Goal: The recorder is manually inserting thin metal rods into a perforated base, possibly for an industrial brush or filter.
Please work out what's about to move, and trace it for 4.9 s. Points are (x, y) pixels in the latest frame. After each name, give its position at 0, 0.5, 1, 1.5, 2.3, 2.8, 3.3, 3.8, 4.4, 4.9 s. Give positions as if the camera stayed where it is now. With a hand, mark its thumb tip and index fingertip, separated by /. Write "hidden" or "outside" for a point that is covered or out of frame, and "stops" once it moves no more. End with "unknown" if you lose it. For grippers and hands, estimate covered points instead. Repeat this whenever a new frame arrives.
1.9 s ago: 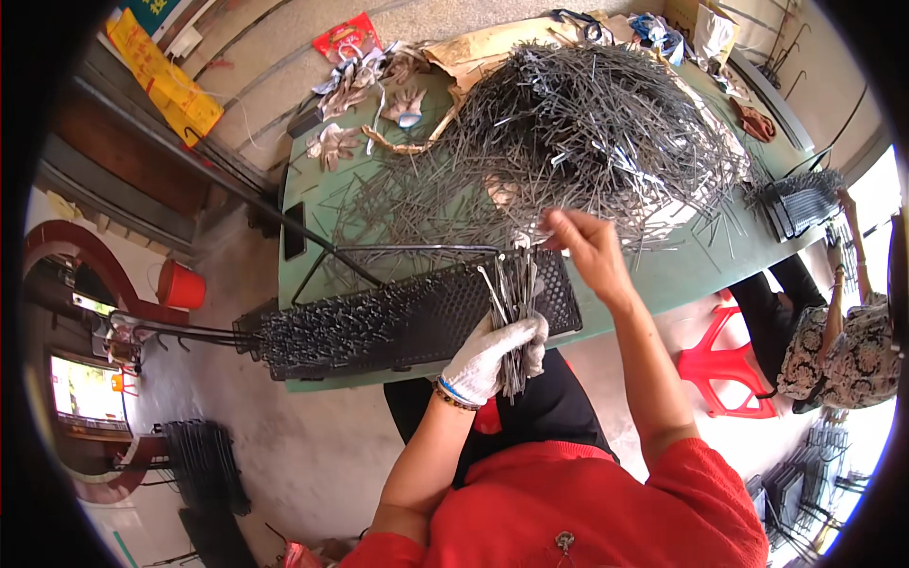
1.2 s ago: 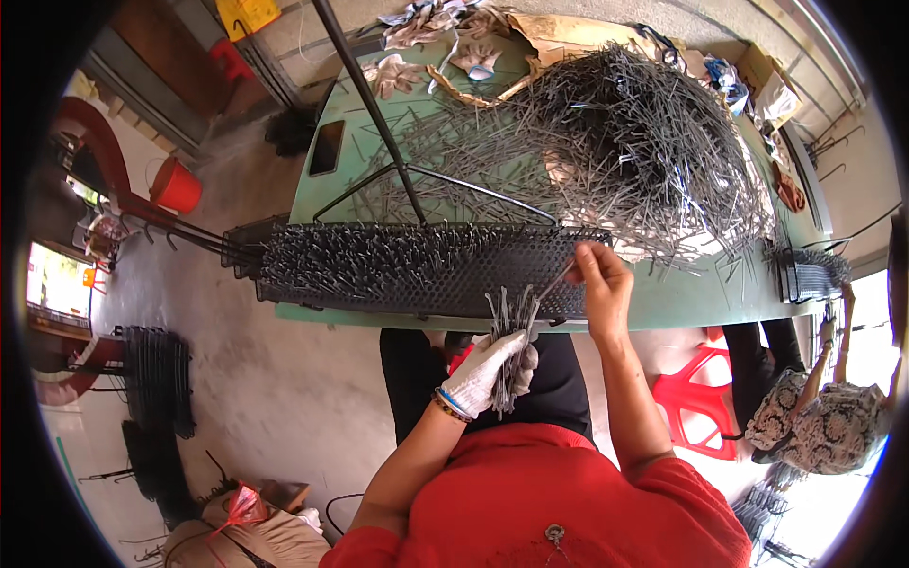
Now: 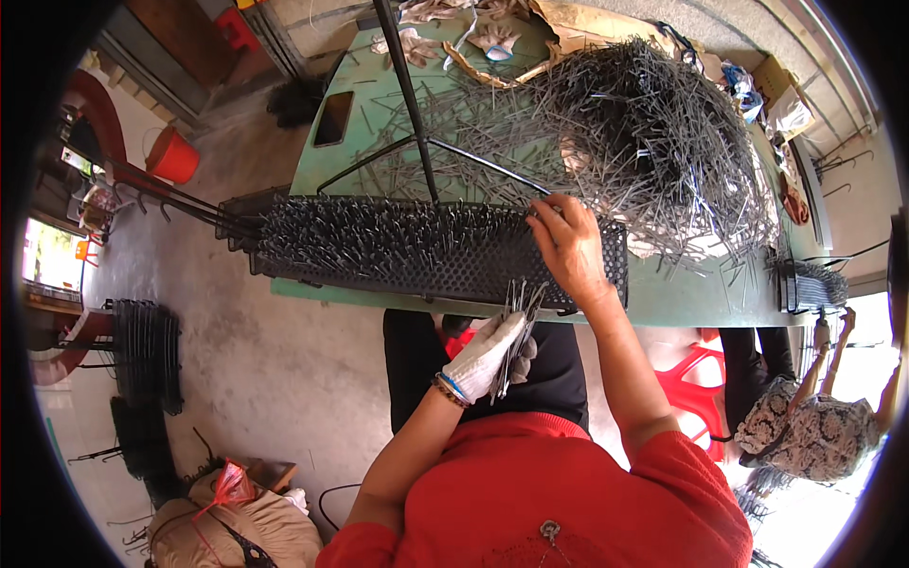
thin metal rod: hidden hidden hidden (538, 273) (541, 209) (541, 208) (538, 212) (543, 214) hidden hidden
left hand: (516, 316)/(524, 333) (543, 338)/(539, 342) (548, 341)/(539, 340) (541, 334)/(540, 336) (533, 332)/(542, 329) (532, 333)/(536, 335) (533, 335)/(535, 332) (530, 333)/(535, 325) stops
right hand: (537, 223)/(539, 208) (535, 280)/(536, 274) (533, 284)/(536, 281) (561, 237)/(559, 239) (550, 208)/(554, 201) (552, 206)/(553, 199) (552, 203)/(546, 199) (559, 206)/(553, 201) (544, 219)/(536, 208) (547, 262)/(547, 260)

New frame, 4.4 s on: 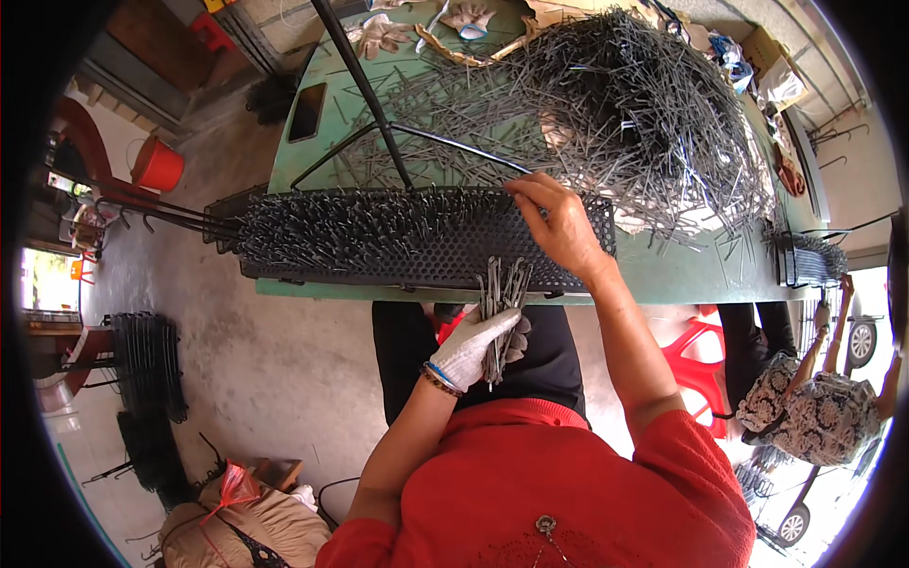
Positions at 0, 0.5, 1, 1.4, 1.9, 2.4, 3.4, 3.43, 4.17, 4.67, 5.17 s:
thin metal rod: hidden hidden (528, 259) (551, 192) (525, 192) hidden hidden hidden hidden hidden hidden
thin metal rod: hidden hidden hidden hidden hidden hidden (538, 263) (540, 256) (546, 195) (542, 197) hidden
right hand: (522, 198)/(513, 187) (528, 243)/(529, 241) (539, 238)/(540, 241) (569, 176)/(571, 174) (536, 190)/(537, 182) (535, 201)/(536, 189) (551, 232)/(546, 238) (557, 224)/(552, 228) (557, 184)/(560, 179) (553, 196)/(555, 187) (543, 204)/(545, 195)

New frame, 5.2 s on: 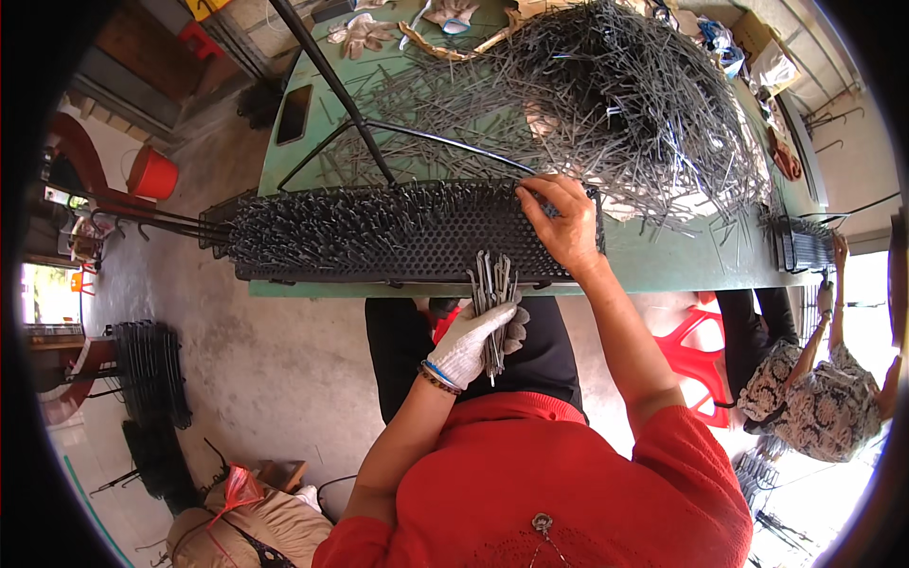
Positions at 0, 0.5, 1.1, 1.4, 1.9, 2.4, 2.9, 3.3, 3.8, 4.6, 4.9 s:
thin metal rod: hidden hidden hidden (516, 287) (552, 185) (537, 184) hidden hidden hidden hidden hidden
thin metal rod: hidden hidden hidden hidden hidden hidden hidden hidden (534, 265) (544, 255) (571, 187)
right hand: (526, 194)/(527, 184) (521, 190)/(518, 176) (524, 206)/(527, 193) (521, 260)/(525, 256) (571, 168)/(574, 160) (548, 179)/(551, 170) (539, 217)/(542, 207) (533, 241)/(535, 245) (546, 234)/(541, 242) (565, 219)/(562, 219) (589, 177)/(589, 174)

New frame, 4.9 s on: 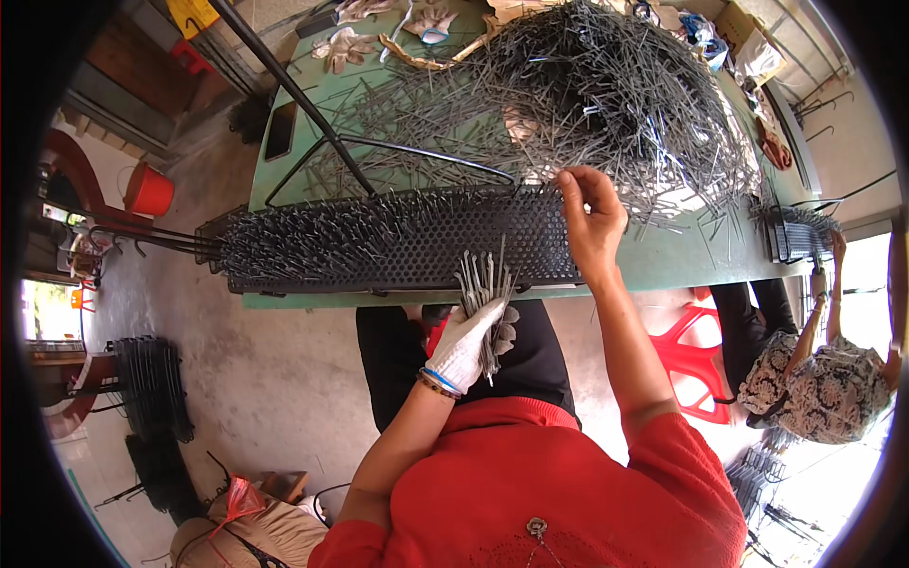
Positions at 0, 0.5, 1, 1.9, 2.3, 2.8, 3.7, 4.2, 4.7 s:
thin metal rod: (547, 189) (524, 171) (513, 202) hidden hidden hidden hidden hidden hidden
right hand: (563, 178)/(564, 174) (531, 178)/(538, 171) (526, 201)/(532, 192) (557, 177)/(560, 166) (546, 187)/(550, 177) (536, 194)/(544, 183) (564, 175)/(566, 165) (544, 190)/(549, 180) (526, 234)/(532, 227)

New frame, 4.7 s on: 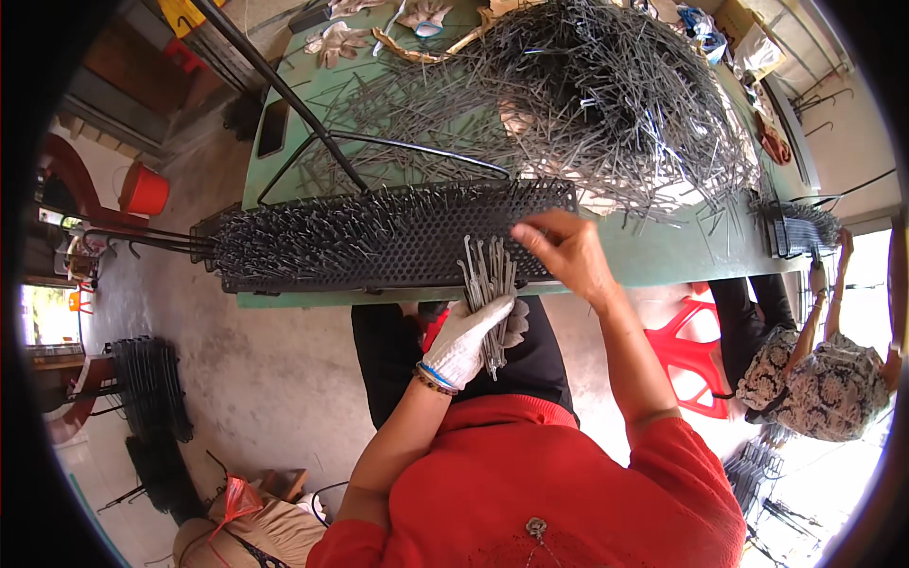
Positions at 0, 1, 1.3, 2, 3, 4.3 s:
thin metal rod: hidden (557, 176) (535, 178) hidden hidden hidden
thin metal rod: hidden hidden hidden (519, 282) (537, 186) hidden
right hand: (522, 229)/(528, 222) (569, 159)/(574, 154) (544, 171)/(553, 172) (526, 247)/(528, 254) (550, 182)/(556, 174) (583, 170)/(587, 163)

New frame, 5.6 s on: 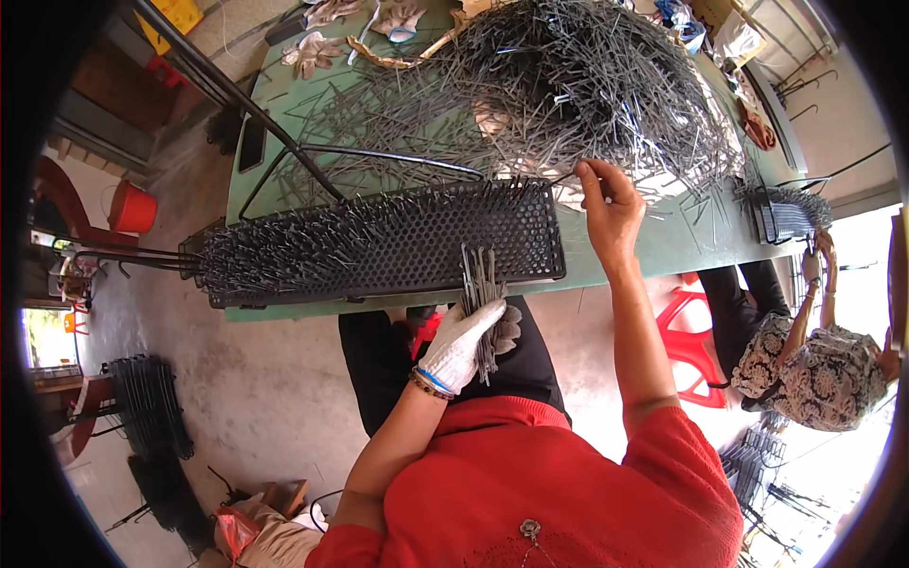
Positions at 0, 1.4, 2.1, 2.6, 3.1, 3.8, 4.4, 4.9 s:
bundle of thin metal rods: (483, 310) (485, 309) (479, 307) (462, 313) (458, 315) (453, 311) (463, 309) (461, 311)
thin metal rod: hidden hidden hidden (479, 281) (493, 176) hidden hidden hidden
left hand: (497, 303)/(504, 298) (502, 305)/(506, 302) (495, 305)/(502, 298) (478, 312)/(486, 307) (472, 308)/(482, 305) (468, 304)/(478, 303) (479, 302)/(488, 303) (476, 303)/(487, 305)
right hand: (582, 170)/(585, 165) (551, 180)/(557, 180) (500, 252)/(501, 255) (485, 247)/(482, 256) (508, 174)/(511, 157) (473, 235)/(479, 227) (539, 181)/(532, 178) (518, 180)/(520, 172)

